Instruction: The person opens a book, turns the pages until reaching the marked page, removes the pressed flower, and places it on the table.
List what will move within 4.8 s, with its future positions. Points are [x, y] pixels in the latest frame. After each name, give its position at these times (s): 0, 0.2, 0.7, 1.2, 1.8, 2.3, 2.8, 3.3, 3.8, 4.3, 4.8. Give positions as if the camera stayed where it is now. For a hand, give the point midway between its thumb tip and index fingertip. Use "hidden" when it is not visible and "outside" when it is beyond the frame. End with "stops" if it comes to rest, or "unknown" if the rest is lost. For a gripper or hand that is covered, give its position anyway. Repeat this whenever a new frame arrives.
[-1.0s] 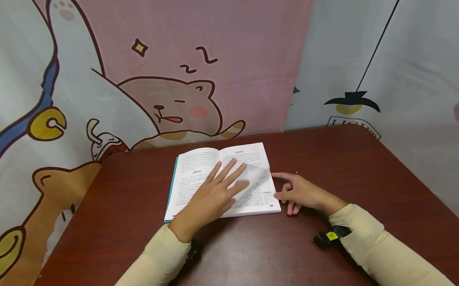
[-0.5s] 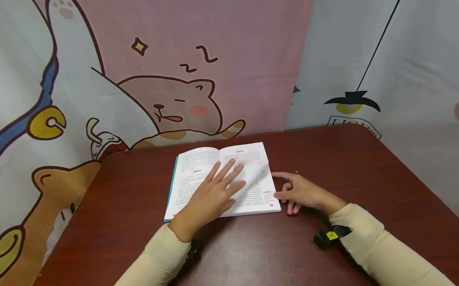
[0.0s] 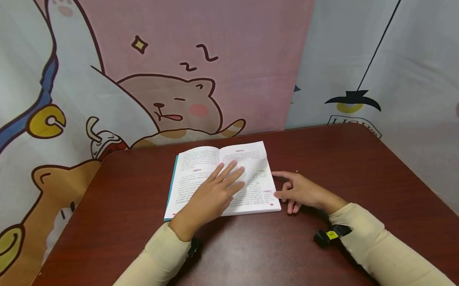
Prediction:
left hand: [243, 190] [241, 189] [238, 190] [238, 191] [236, 190] [233, 191] [235, 192] [244, 200] unknown

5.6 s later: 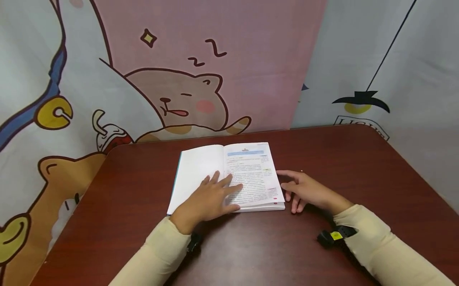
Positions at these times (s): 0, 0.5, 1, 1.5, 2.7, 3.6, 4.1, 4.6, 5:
left hand: [247, 197] [247, 198] [252, 191] [254, 191] [244, 187] [239, 183] [239, 182] [240, 184] [236, 186]

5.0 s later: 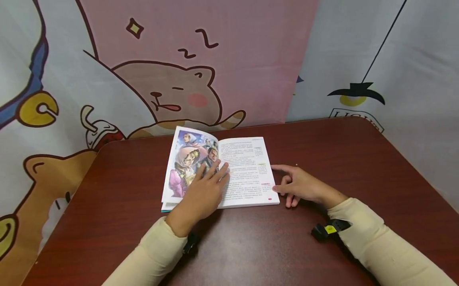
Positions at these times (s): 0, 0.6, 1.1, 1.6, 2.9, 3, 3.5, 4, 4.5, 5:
left hand: [230, 182] [233, 183] [236, 186] [244, 193] [244, 192] unknown

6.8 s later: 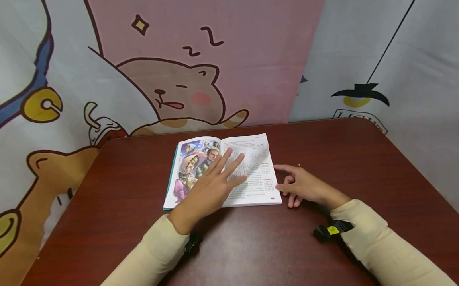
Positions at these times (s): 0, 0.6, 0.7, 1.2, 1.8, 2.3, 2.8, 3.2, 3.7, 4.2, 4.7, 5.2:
left hand: [243, 182] [242, 184] [241, 184] [238, 184] [236, 183] [236, 183] [237, 184] [246, 191] [247, 193] unknown

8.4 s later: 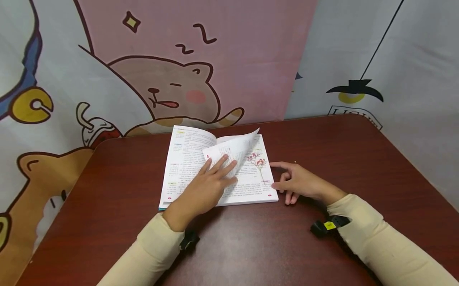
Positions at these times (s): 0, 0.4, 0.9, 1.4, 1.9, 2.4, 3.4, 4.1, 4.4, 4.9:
right hand: [275, 175] [275, 176] [275, 176] [275, 173] [278, 163] [273, 158] [272, 162] stops

